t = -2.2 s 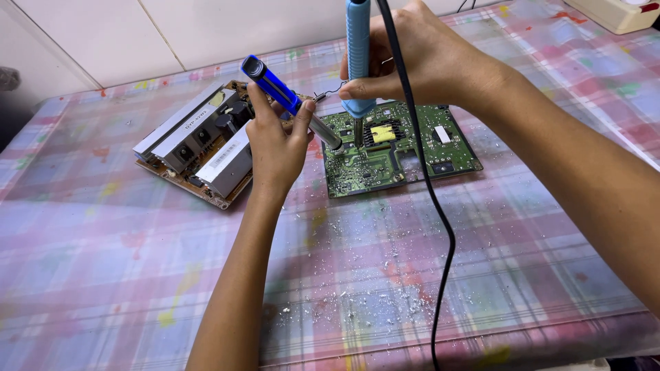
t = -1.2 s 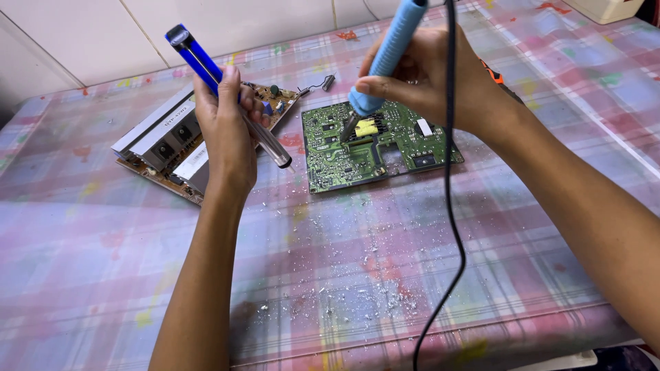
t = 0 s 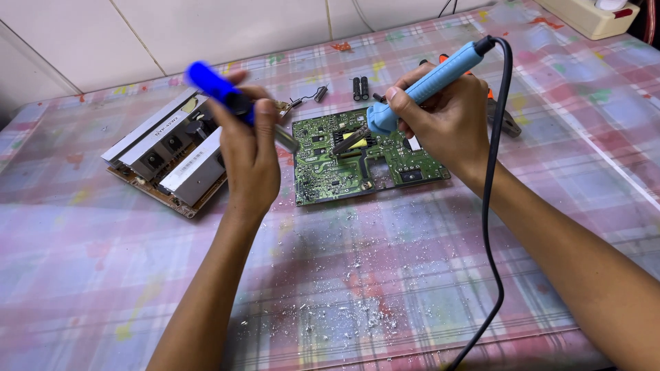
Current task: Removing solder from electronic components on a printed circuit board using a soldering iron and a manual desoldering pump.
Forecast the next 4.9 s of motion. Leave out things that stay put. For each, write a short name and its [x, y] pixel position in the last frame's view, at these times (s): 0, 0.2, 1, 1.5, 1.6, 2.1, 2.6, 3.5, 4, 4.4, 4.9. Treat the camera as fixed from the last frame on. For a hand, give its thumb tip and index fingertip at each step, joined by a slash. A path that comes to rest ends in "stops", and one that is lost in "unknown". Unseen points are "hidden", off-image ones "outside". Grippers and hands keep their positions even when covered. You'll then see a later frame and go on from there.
blue and silver desoldering pump: [251, 111] [281, 121] [277, 113] [287, 118] [283, 117] [270, 116] [265, 115] [264, 115] [245, 110] [252, 116] [251, 116]
light blue soldering iron: [412, 97] [406, 110] [414, 101] [414, 103] [412, 105] [410, 107] [366, 202] [387, 154] [420, 112] stops
left hand: [268, 102]/[250, 82] [302, 114]/[281, 106] [292, 111]/[269, 98] [301, 116]/[282, 104] [294, 112]/[277, 101] [289, 111]/[263, 97] [282, 109]/[259, 97] [282, 113]/[256, 95] [263, 102]/[235, 93] [272, 107]/[240, 90] [269, 106]/[240, 91]
right hand: [389, 89]/[391, 98] [377, 111]/[381, 113] [385, 93]/[395, 103] [383, 94]/[394, 105] [385, 95]/[391, 105] [383, 96]/[392, 109] [342, 188]/[350, 184] [364, 142]/[375, 150] [411, 94]/[409, 112] [413, 96]/[413, 107] [415, 99]/[415, 108]

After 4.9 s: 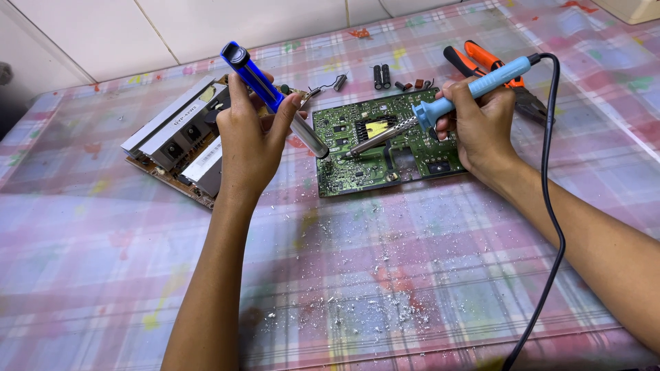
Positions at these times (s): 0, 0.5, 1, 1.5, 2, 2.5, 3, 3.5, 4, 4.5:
blue and silver desoldering pump: [278, 103] [278, 104] [282, 102] [278, 103] [248, 98] [211, 114] [212, 112] [212, 99] [308, 100] [293, 103]
left hand: [298, 92]/[267, 77] [295, 92]/[264, 80] [301, 94]/[271, 79] [295, 92]/[266, 80] [240, 73]/[229, 64] [140, 79]/[213, 113] [155, 68]/[219, 111] [201, 84]/[196, 91] [334, 106]/[309, 62] [311, 103]/[283, 79]

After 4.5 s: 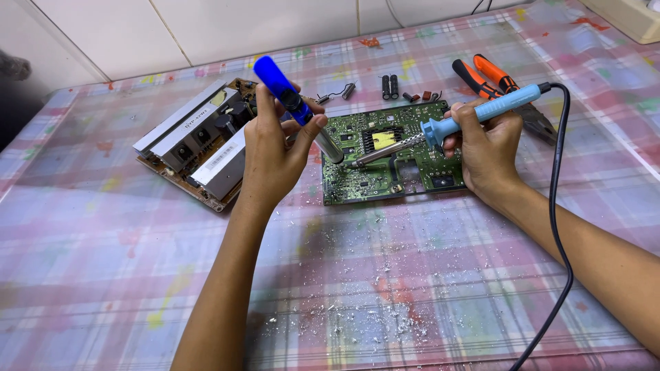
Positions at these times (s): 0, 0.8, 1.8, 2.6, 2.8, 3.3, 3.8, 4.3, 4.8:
blue and silver desoldering pump: [304, 115] [279, 119] [304, 122] [296, 124] [304, 125] [315, 129] [314, 131] [326, 134] [334, 135]
light blue soldering iron: [455, 124] [455, 123] [458, 122] [454, 123] [454, 121] [486, 87] [475, 92] [480, 88] [471, 85]
left hand: [322, 116]/[296, 92] [292, 111]/[267, 98] [323, 124]/[297, 106] [314, 118]/[287, 106] [323, 122]/[297, 108] [337, 132]/[311, 111] [337, 132]/[309, 111] [347, 138]/[324, 118] [356, 138]/[331, 117]
right hand: [451, 105]/[452, 117] [452, 105]/[450, 115] [455, 105]/[455, 114] [454, 105]/[452, 113] [457, 102]/[454, 113] [480, 73]/[481, 75] [465, 83]/[474, 76] [473, 77]/[480, 69] [461, 83]/[461, 71]

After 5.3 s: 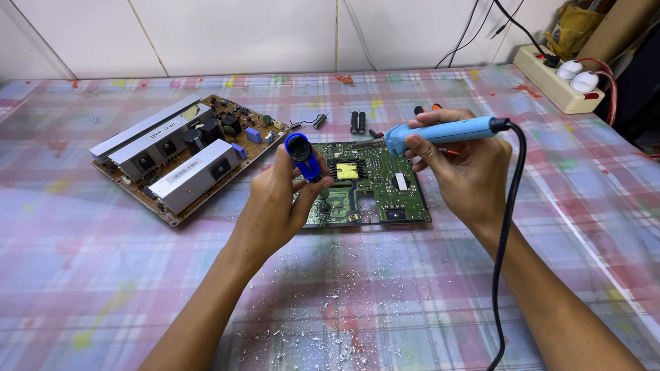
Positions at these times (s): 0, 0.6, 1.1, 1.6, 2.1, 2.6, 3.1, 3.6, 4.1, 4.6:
blue and silver desoldering pump: [309, 170] [319, 176] [321, 175] [314, 172] [328, 178] [260, 145] [268, 144] [337, 188] [304, 169] [431, 218]
light blue soldering iron: [423, 137] [423, 139] [450, 129] [449, 129] [444, 135] [438, 139] [435, 142] [450, 134] [452, 133] [493, 113]
green circuit board: [360, 182] [360, 182] [360, 182] [341, 170] [335, 174] [332, 180] [344, 175] stops
left hand: [330, 181]/[316, 158] [342, 189]/[325, 163] [339, 190]/[325, 162] [334, 181]/[323, 159] [340, 196]/[331, 179] [270, 162]/[262, 138] [285, 150]/[271, 133] [353, 208]/[345, 181] [309, 189]/[309, 167] [425, 214]/[450, 221]
right hand: [414, 135]/[423, 119] [414, 137]/[424, 121] [437, 118]/[444, 121] [437, 118]/[444, 121] [428, 124]/[439, 125] [425, 128]/[433, 127] [423, 131]/[432, 129] [435, 121]/[446, 123] [438, 121]/[449, 123] [482, 97]/[491, 101]

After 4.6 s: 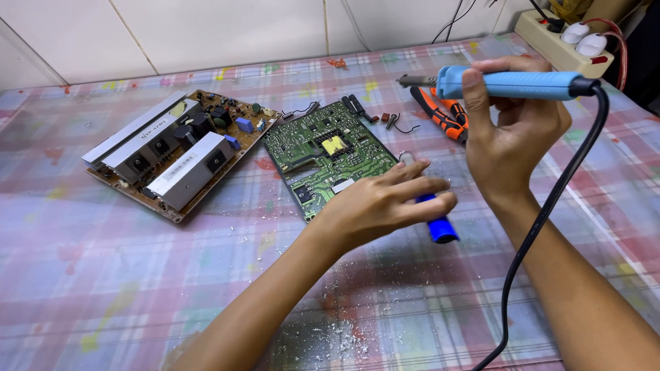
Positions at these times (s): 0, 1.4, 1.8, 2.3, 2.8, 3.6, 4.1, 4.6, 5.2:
blue and silver desoldering pump: [426, 201] [231, 133] [236, 137] [218, 131] [222, 139] [225, 138] stops
light blue soldering iron: [483, 85] [437, 101] [415, 118] [402, 135] [420, 131] [414, 134] [400, 132] [389, 134] [399, 134]
green circuit board: [333, 160] [320, 171] [329, 171] stops
left hand: [420, 196]/[445, 203] [249, 139]/[231, 118] [258, 141]/[240, 127] [236, 133]/[214, 117] [238, 136]/[219, 121] [243, 135]/[222, 122] [247, 139]/[226, 124] [249, 139]/[228, 125] [247, 137]/[222, 122]
right hand: [469, 68]/[481, 71] [422, 95]/[438, 88] [408, 111]/[407, 106] [407, 119]/[406, 125] [423, 111]/[419, 127] [415, 115]/[415, 133] [389, 117]/[394, 127] [373, 127]/[378, 131] [387, 118]/[391, 131]

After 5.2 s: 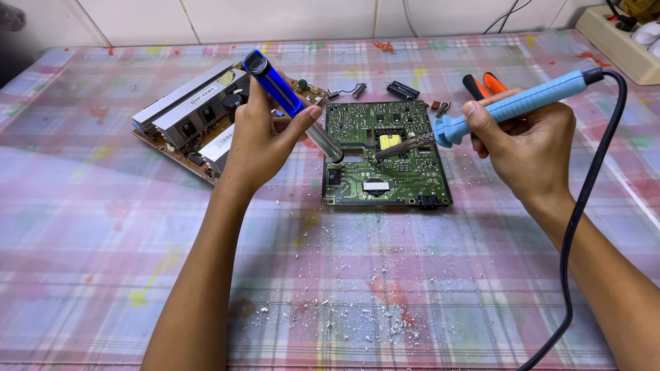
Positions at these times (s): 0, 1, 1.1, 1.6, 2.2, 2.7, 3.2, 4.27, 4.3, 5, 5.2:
blue and silver desoldering pump: [296, 107] [296, 108] [298, 109] [297, 110] [288, 98] [246, 109] [247, 116] [309, 97] [311, 100] [320, 112] [318, 110]
light blue soldering iron: [477, 120] [465, 134] [465, 134] [464, 134] [463, 134] [464, 138] stops
left hand: [317, 108]/[291, 91] [320, 112]/[292, 90] [322, 113]/[294, 91] [318, 112]/[293, 92] [306, 91]/[290, 75] [176, 75]/[244, 112] [194, 60]/[245, 110] [333, 97]/[313, 73] [337, 99]/[317, 76] [343, 111]/[322, 96] [341, 111]/[322, 97]
right hand: [467, 101]/[466, 115] [468, 116]/[467, 109] [467, 116]/[467, 119] [466, 121]/[465, 132] [468, 125]/[466, 128] [469, 132]/[466, 134] [467, 128]/[462, 131] [462, 137]/[457, 130] [463, 136]/[458, 130] [461, 130]/[463, 136] [461, 129]/[465, 136]

